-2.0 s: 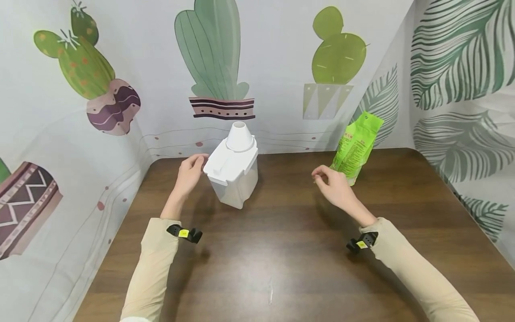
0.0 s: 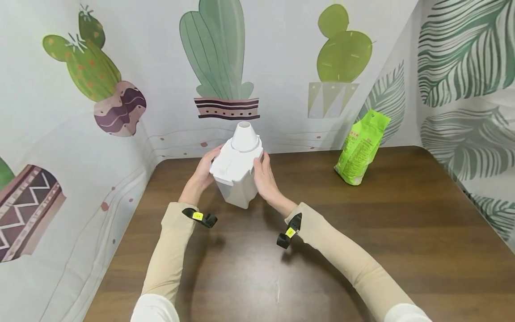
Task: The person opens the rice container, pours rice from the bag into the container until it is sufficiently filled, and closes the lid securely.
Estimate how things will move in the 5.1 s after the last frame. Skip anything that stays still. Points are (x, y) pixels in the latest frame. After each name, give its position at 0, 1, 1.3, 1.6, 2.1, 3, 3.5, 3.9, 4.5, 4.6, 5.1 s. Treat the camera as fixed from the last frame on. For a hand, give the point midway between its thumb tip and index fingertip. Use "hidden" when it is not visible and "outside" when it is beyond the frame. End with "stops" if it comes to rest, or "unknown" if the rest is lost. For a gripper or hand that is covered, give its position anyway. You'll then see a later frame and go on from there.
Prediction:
white plastic rice container: (237, 169) (240, 169) (241, 169) (242, 170) (246, 172) (249, 174) (250, 174) (253, 176) (258, 178) (259, 179) (263, 181)
left hand: (224, 147) (226, 148) (228, 149) (229, 150) (232, 152) (235, 154) (235, 155) (238, 157) (243, 158) (244, 158) (248, 160)

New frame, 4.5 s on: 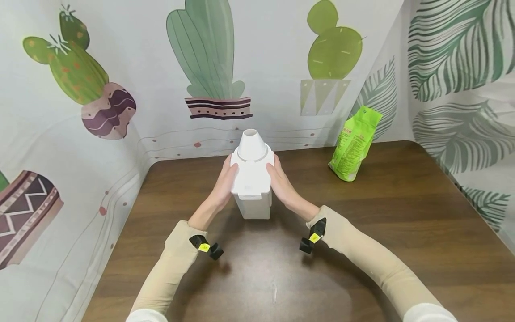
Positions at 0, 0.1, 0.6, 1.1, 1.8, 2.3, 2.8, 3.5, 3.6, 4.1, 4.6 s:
white plastic rice container: (252, 178) (253, 179) (257, 181) (260, 183) (266, 188) (270, 190) (275, 194) (277, 196) (277, 197) (281, 200) (285, 202)
left hand: (236, 158) (237, 158) (241, 160) (244, 161) (249, 166) (252, 169) (256, 172) stops
right hand: (272, 156) (273, 157) (277, 159) (280, 161) (287, 165) (292, 169) (297, 172) (298, 175) (298, 175) (301, 178) (308, 181)

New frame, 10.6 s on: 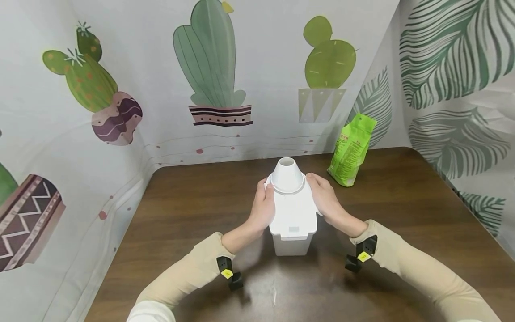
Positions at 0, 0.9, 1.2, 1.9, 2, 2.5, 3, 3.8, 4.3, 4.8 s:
right hand: (308, 176) (310, 180) (310, 177) (305, 173) (305, 173) (304, 174) (303, 174) (304, 174) (303, 171) (301, 165)

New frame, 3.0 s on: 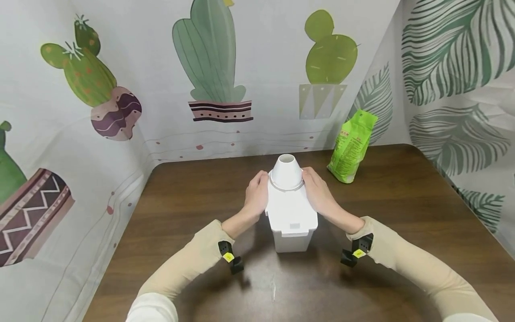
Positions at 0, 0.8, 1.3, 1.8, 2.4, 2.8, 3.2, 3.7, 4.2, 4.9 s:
left hand: (267, 180) (270, 178) (270, 178) (268, 179) (270, 185) (273, 188) (272, 187) (275, 189) (276, 191) (271, 196)
right hand: (304, 171) (305, 170) (304, 168) (302, 162) (297, 159) (297, 160) (298, 160) (301, 161) (306, 164) (301, 165)

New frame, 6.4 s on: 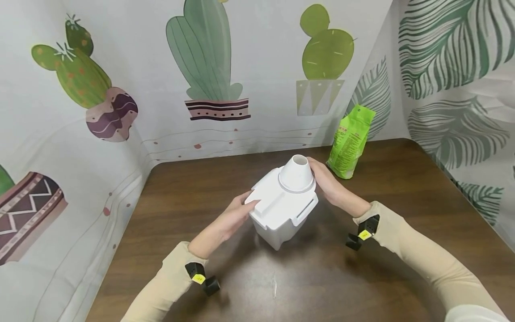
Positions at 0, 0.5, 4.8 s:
left hand: (263, 198) (261, 196) (252, 178)

